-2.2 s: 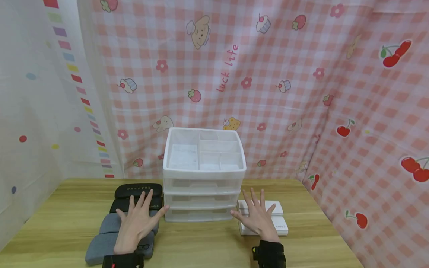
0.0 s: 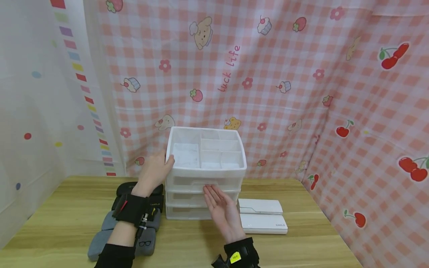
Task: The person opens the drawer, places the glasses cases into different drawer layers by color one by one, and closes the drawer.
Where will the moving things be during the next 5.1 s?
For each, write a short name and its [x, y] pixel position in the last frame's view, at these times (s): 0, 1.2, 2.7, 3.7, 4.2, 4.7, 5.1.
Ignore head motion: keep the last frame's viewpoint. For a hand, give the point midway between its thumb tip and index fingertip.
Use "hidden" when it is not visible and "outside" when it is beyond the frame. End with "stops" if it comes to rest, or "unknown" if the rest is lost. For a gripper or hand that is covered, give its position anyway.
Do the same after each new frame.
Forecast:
clear plastic drawer: [204, 183] [205, 198] [205, 206] stops
white glasses case with small logo: [264, 223] [264, 223] [264, 223] [264, 224] [265, 227] [274, 216] [278, 199]
right hand: [215, 184] [215, 209] [252, 206] [255, 221] [255, 223] [263, 212] [272, 196]

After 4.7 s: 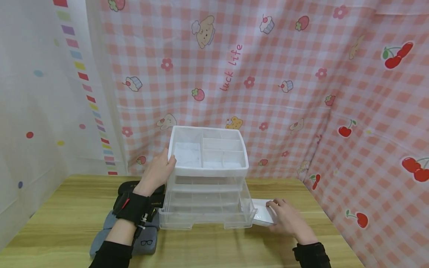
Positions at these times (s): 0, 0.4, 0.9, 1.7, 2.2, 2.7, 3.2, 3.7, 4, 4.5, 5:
white glasses case with small logo: [276, 216] [280, 198] [276, 182] [232, 177] [219, 184] [211, 191] [207, 195] [207, 194] [208, 192] [208, 186] [207, 185]
right hand: [264, 212] [274, 196] [269, 180] [228, 178] [215, 183] [205, 190] [203, 193] [203, 193] [204, 190] [205, 182] [217, 184]

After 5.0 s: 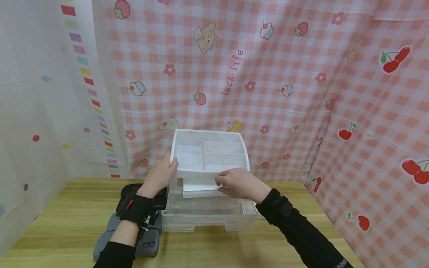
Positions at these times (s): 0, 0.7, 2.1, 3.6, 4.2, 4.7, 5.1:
white glasses case with flap: [253, 208] [253, 208] [264, 209] [282, 178] [251, 177] [221, 191] [214, 197]
right hand: [219, 186] [245, 180] [255, 208] [271, 175] [244, 177] [217, 191] [210, 196]

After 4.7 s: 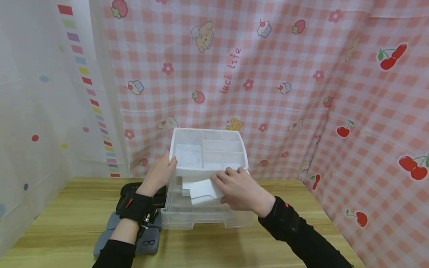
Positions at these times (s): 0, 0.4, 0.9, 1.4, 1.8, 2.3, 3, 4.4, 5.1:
clear plastic drawer: [208, 205] [208, 205] [208, 205] [208, 205] [208, 205] [208, 205] [208, 205] [207, 184] [206, 183]
white glasses case with flap: [219, 189] [213, 195] [210, 200] [210, 201] [211, 201] [210, 200] [210, 200] hidden hidden
right hand: [216, 189] [209, 194] [207, 199] [206, 199] [207, 199] [207, 199] [201, 220] [201, 184] [231, 152]

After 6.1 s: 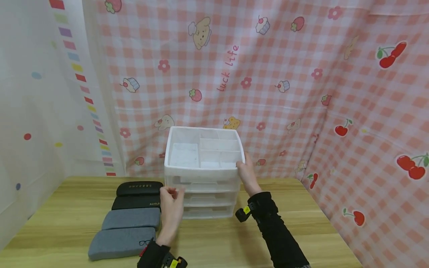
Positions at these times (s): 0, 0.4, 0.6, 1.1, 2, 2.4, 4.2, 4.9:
clear plastic drawer: [202, 198] [202, 198] [201, 198] [201, 202] [201, 210] [201, 213] [203, 220] [203, 220]
left hand: [180, 186] [199, 193] [199, 190] [200, 194] [203, 211] [204, 214] unknown

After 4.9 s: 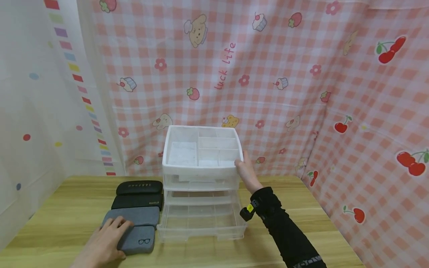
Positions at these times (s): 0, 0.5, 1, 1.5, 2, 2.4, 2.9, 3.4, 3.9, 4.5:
gray glasses case with eyeglasses icon: [121, 241] [122, 241] [121, 243] [116, 234] [123, 204] [158, 191] [193, 199] [197, 206] [196, 209] [194, 201]
left hand: [134, 237] [133, 238] [133, 239] [129, 229] [135, 202] [167, 190] [199, 197] [203, 205] [202, 208] [193, 202]

